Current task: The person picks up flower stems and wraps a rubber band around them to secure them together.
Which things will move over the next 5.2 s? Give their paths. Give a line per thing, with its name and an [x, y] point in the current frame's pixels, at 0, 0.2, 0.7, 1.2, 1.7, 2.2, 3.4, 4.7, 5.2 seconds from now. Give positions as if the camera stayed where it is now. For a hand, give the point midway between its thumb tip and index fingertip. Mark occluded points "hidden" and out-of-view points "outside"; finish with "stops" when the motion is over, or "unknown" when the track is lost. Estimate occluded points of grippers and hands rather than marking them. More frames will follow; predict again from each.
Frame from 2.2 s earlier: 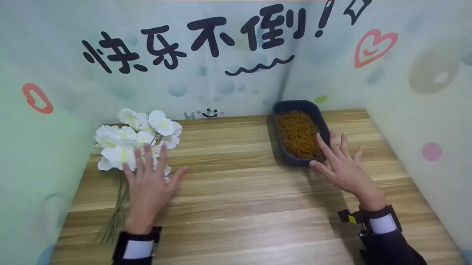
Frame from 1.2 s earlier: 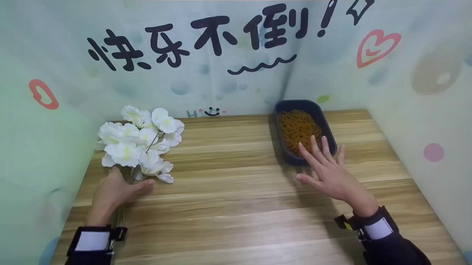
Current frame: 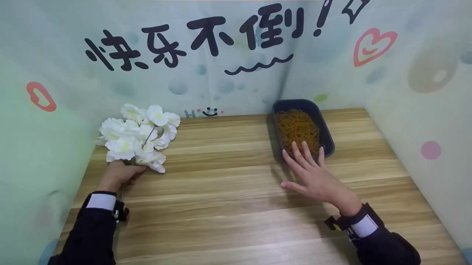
bunch of white artificial flowers: [136, 143] [136, 140] [130, 125] [114, 129] [140, 138] [162, 149] [157, 149] [143, 151] [143, 151]
left hand: [141, 166] [148, 163] [146, 142] [146, 134] [179, 144] [204, 159] [197, 155] [186, 155] [185, 155]

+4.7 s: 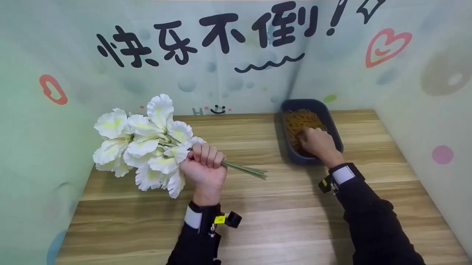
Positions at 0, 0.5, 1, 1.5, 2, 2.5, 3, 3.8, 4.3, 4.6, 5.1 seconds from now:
orange rubber band: hidden hidden hidden hidden hidden [299, 145] [287, 158] [281, 169] [277, 176] [281, 186] [279, 183]
left hand: [196, 152] [195, 152] [195, 150] [196, 144] [197, 144] [196, 144] [197, 144] [197, 145] [197, 145] [198, 145] [204, 147]
right hand: [301, 130] [303, 129] [304, 123] [314, 112] [313, 122] [298, 136] [292, 152] [281, 166] [281, 174] [283, 174] [279, 175]

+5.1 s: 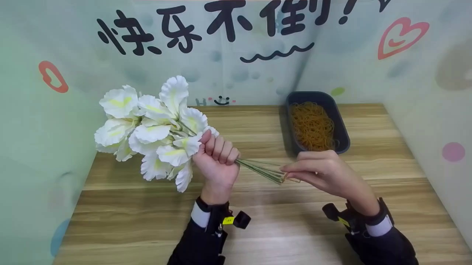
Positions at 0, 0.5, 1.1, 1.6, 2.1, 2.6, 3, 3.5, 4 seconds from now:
bunch of white artificial flowers: [163, 134] [168, 134] [167, 134] [174, 133] [194, 135] [185, 135] [176, 134] stops
orange rubber band: [285, 177] [286, 180] [291, 179] [287, 177] [282, 171] [271, 176] [267, 177] [269, 183] [269, 181]
left hand: [209, 138] [213, 138] [212, 139] [219, 140] [235, 146] [227, 144] [220, 142] stops
right hand: [285, 169] [283, 169] [294, 168] [281, 163] [273, 152] [270, 165] [276, 171] [277, 183] [273, 179]

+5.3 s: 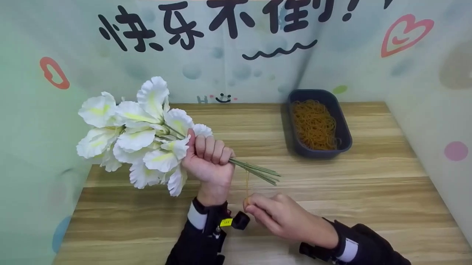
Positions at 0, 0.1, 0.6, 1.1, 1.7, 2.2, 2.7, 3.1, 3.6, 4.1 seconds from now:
bunch of white artificial flowers: [150, 138] [150, 137] [152, 133] [181, 124] [181, 128] [162, 136] [153, 135] [153, 134] [149, 136] [144, 138]
orange rubber band: [247, 183] [248, 184] [264, 178] [278, 168] [266, 178] [253, 176] [248, 173] [248, 173] [246, 172] [247, 181]
left hand: [196, 138] [197, 138] [206, 138] [226, 138] [225, 139] [204, 140] [195, 139] [196, 139] unknown
right hand: [246, 205] [248, 207] [273, 188] [286, 150] [261, 160] [247, 181] [249, 182] [249, 180] [252, 178] [245, 199]

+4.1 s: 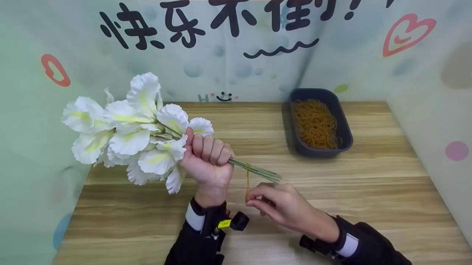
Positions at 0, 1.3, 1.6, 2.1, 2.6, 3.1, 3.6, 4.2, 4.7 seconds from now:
bunch of white artificial flowers: [145, 135] [180, 128] [179, 130] [169, 132] [164, 130] [154, 135] [151, 135] [153, 135] [163, 125]
orange rubber band: [248, 179] [275, 176] [270, 181] [261, 179] [265, 177] [254, 175] [253, 178] [258, 176] [266, 176]
left hand: [194, 138] [222, 141] [223, 142] [210, 139] [208, 140] [199, 139] [197, 139] [201, 139] [216, 137]
right hand: [246, 197] [280, 156] [267, 165] [258, 175] [272, 159] [250, 194] [251, 202] [265, 195] [283, 163]

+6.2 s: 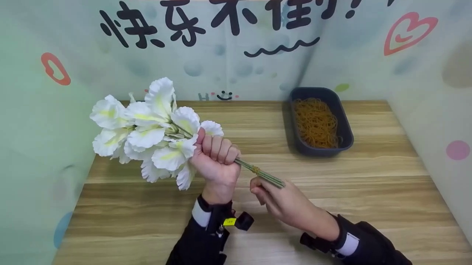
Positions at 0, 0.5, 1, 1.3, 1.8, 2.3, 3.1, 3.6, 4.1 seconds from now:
right hand: [250, 184] [250, 191] [257, 190] [265, 185] [279, 178] [289, 171] [288, 171] stops

